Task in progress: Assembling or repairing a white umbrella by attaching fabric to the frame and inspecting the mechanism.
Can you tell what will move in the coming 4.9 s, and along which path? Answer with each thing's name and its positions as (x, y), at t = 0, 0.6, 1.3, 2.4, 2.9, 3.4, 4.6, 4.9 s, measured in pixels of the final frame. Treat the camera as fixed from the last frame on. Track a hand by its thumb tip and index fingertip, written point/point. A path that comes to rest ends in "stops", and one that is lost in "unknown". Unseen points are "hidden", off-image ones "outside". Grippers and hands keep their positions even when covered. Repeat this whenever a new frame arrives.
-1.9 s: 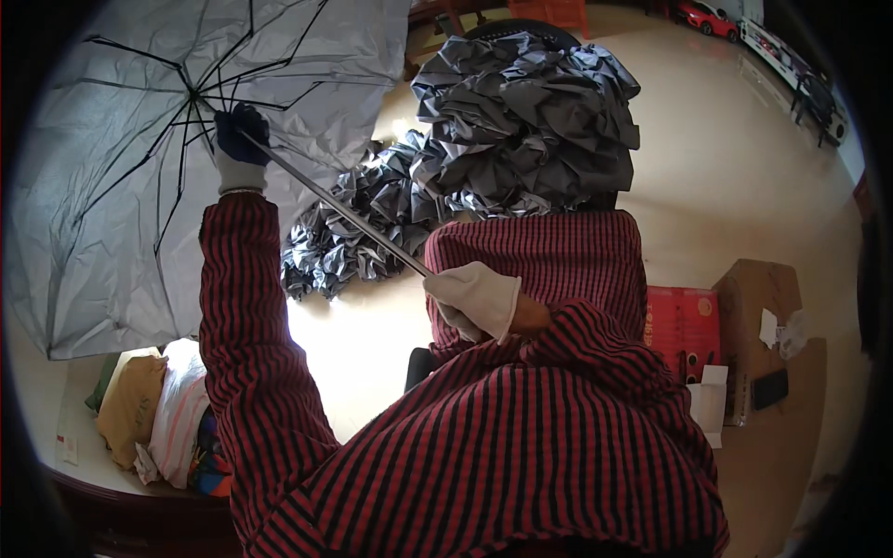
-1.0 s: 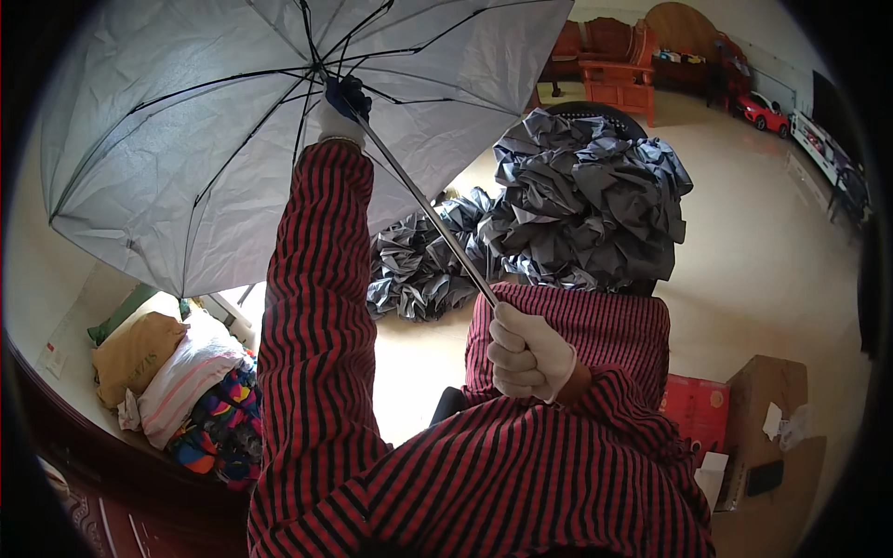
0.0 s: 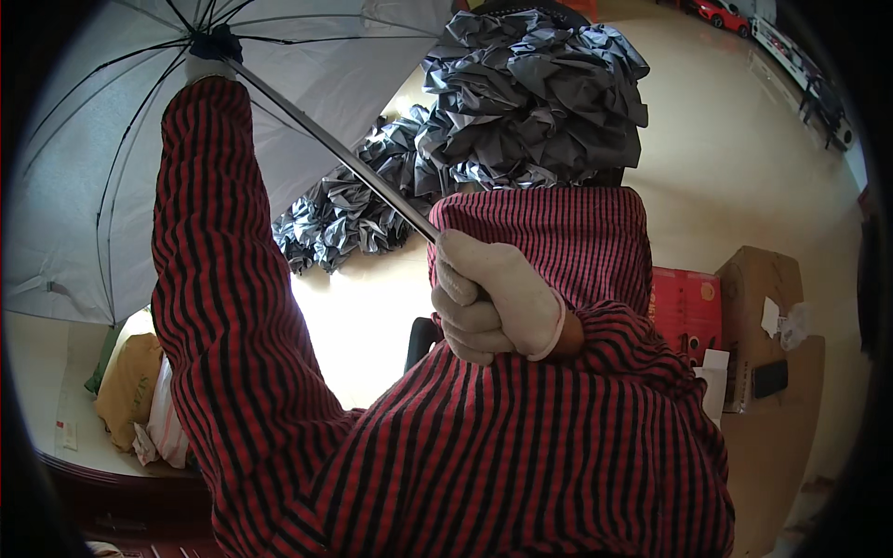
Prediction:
silver-white umbrella: (202, 63) (191, 44) (317, 65) (475, 76) (479, 83) (473, 91) (484, 82) (467, 72)
left hand: (201, 30)/(223, 27) (182, 32)/(201, 31) (297, 55)/(303, 56) (460, 187)/(429, 171) (472, 232)/(464, 219) (475, 235)/(466, 218) (465, 184)/(456, 174) (464, 65)/(451, 62)
right hand: (450, 246)/(475, 294) (456, 255)/(461, 317) (479, 208)/(489, 194) (556, 199)/(574, 175) (559, 212)/(576, 185) (587, 188)/(587, 180) (619, 135)/(631, 141) (722, 66)/(749, 59)

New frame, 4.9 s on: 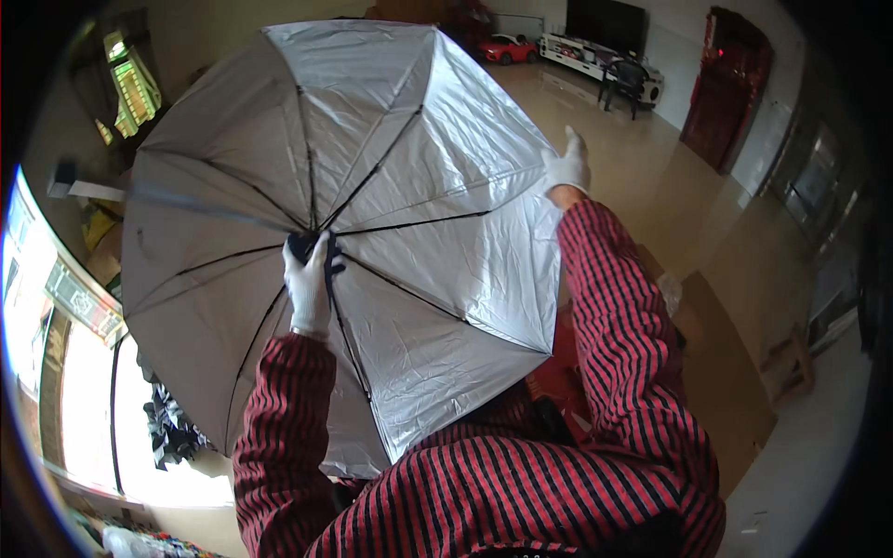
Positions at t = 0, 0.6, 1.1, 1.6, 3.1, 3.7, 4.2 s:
silver-white umbrella: (328, 237) (326, 230) (247, 195) (279, 206) (321, 247) (321, 249) (306, 250)
left hand: (326, 232)/(309, 227) (293, 181)/(308, 193) (201, 147)/(219, 155) (222, 146)/(244, 161) (501, 347)/(495, 337) (494, 351)/(490, 340) (325, 363)/(292, 348)
right hand: (551, 148)/(575, 129) (532, 167)/(540, 144) (456, 324)/(440, 309) (494, 258)/(494, 257) (514, 354)/(511, 352) (520, 367)/(519, 357) (475, 353)/(480, 344)

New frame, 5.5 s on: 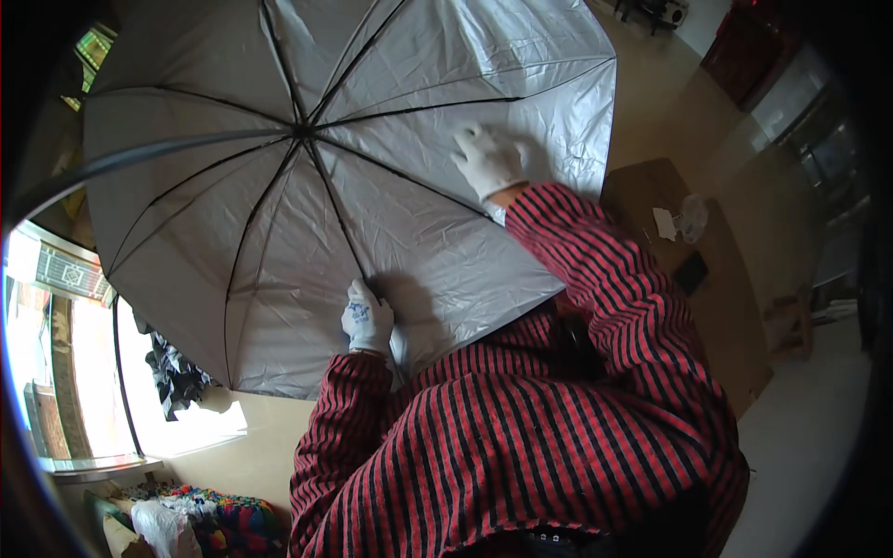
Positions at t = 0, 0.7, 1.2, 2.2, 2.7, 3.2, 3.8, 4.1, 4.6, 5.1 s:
silver-white umbrella: (314, 153) (305, 137) (303, 135) (301, 124) (317, 161) (341, 183) (308, 187) (309, 190) (317, 190) (318, 198)
red tagging gun: hidden hidden hidden hidden hidden hidden hidden hidden (622, 192) (435, 214)
left hand: (379, 297)/(362, 284) (373, 300)/(356, 285) (373, 301)/(356, 285) (370, 303)/(353, 284) (364, 298)/(351, 286) (357, 300)/(342, 288) (363, 305)/(350, 291) (365, 301)/(351, 287) (367, 297)/(350, 293) (251, 302)/(210, 273)
right hand: (455, 152)/(459, 138) (470, 77)/(471, 71) (443, 22)/(432, 8) outside unknown

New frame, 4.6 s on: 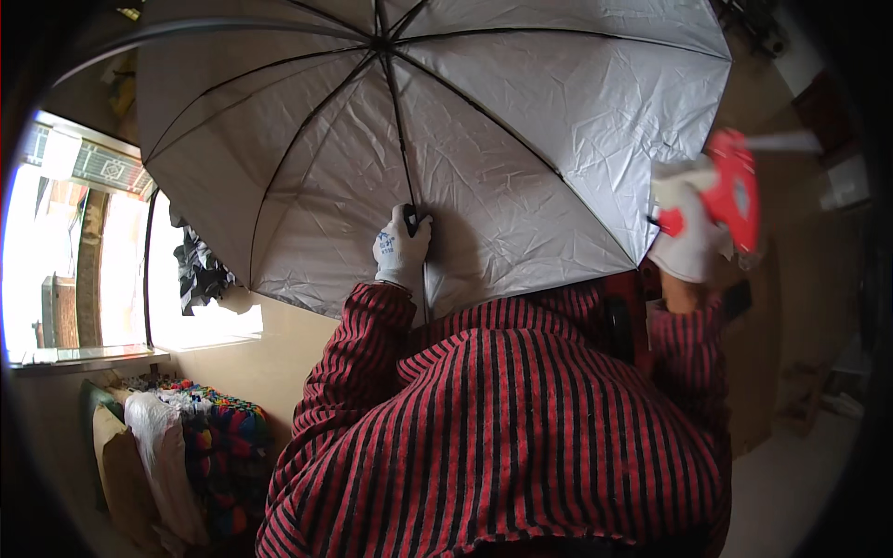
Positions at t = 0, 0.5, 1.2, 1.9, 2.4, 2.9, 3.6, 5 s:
silver-white umbrella: (398, 98) (398, 107) (390, 100) (396, 98) (394, 102) (393, 91) (382, 86) (379, 81)
red tagging gun: (731, 193) (522, 151) (525, 147) (529, 149) (516, 149) (455, 143) (436, 146) (445, 135)
left hand: (426, 220)/(409, 211) (302, 199)/(263, 163) (303, 200)/(298, 179) (317, 205)/(308, 182) (315, 188)/(300, 171) (418, 152)/(402, 148) (398, 153)/(403, 151) (405, 156)/(411, 154)
right hand: (680, 183)/(680, 170) (499, 167)/(498, 167) (505, 166)/(505, 164) (509, 164)/(508, 163) (501, 166)/(500, 165) (434, 159)/(444, 168) (426, 184)/(421, 172) (422, 144)/(417, 149)

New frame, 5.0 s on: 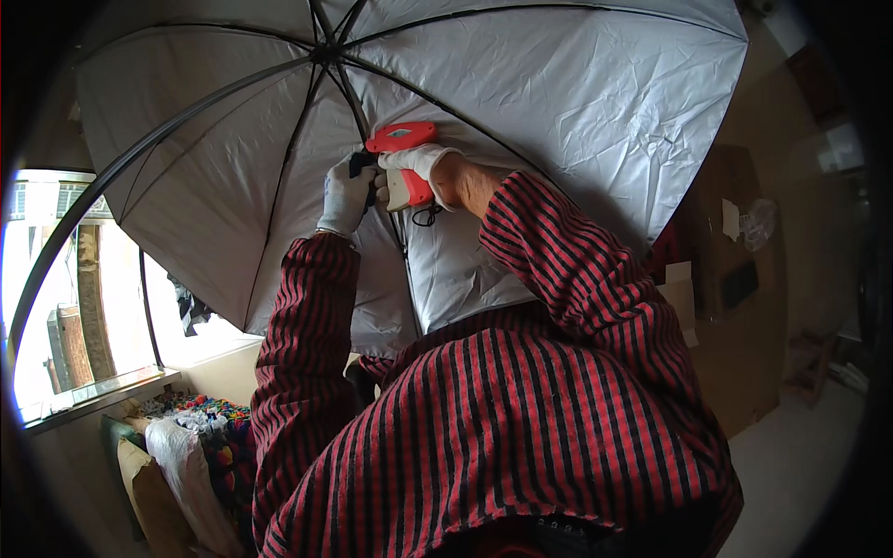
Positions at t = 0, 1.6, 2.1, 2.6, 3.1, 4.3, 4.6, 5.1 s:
silver-white umbrella: (335, 98) (362, 146) (367, 141) (361, 135) (360, 123) (357, 126) (360, 119) (353, 107)
red tagging gun: (405, 145) (445, 222) (429, 246) (433, 249) (435, 248) (435, 247) (434, 244) (432, 241)
left hand: (372, 168)/(377, 164) (393, 188)/(389, 200) (403, 214)/(391, 218) (401, 212)/(391, 214) (403, 216)/(398, 226) (408, 225)/(402, 226) (406, 218)/(401, 224) (382, 205)/(373, 201)
right hand: (382, 158)/(380, 163) (421, 240)/(422, 245) (430, 295)/(414, 288) (415, 267)/(410, 270) (414, 268)/(411, 270) (416, 265)/(416, 265) (415, 262)/(420, 267) (414, 258)/(413, 262)

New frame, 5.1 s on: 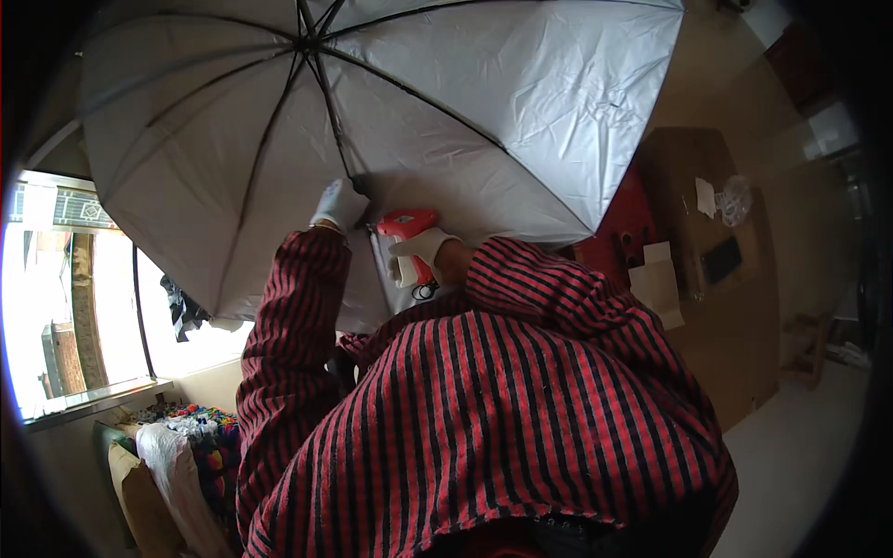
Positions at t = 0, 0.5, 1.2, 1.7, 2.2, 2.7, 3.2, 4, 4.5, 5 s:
silver-white umbrella: (328, 98) (339, 82) (317, 76) (307, 70) (304, 70) (306, 72) (307, 75) (309, 102) (325, 95) (318, 96)
red tagging gun: (407, 227) (431, 150) (385, 115) (373, 120) (385, 110) (379, 111) (381, 112) (406, 155) (416, 211) (411, 220)
left hand: (357, 194)/(349, 190) (277, 172)/(260, 159) (357, 138)/(350, 141) (342, 134)/(347, 130) (342, 132)/(347, 132) (349, 133)/(353, 132) (351, 137)/(356, 132) (357, 129)/(359, 130) (387, 180)/(381, 187) (379, 183)/(374, 192)
right hand: (390, 245)/(390, 249) (404, 178)/(406, 186) (367, 136)/(374, 137) (353, 143)/(363, 141) (366, 133)/(361, 133) (360, 136)/(356, 135) (362, 135)/(359, 135) (404, 181)/(402, 177) (384, 232)/(385, 237) (387, 244)/(388, 249)

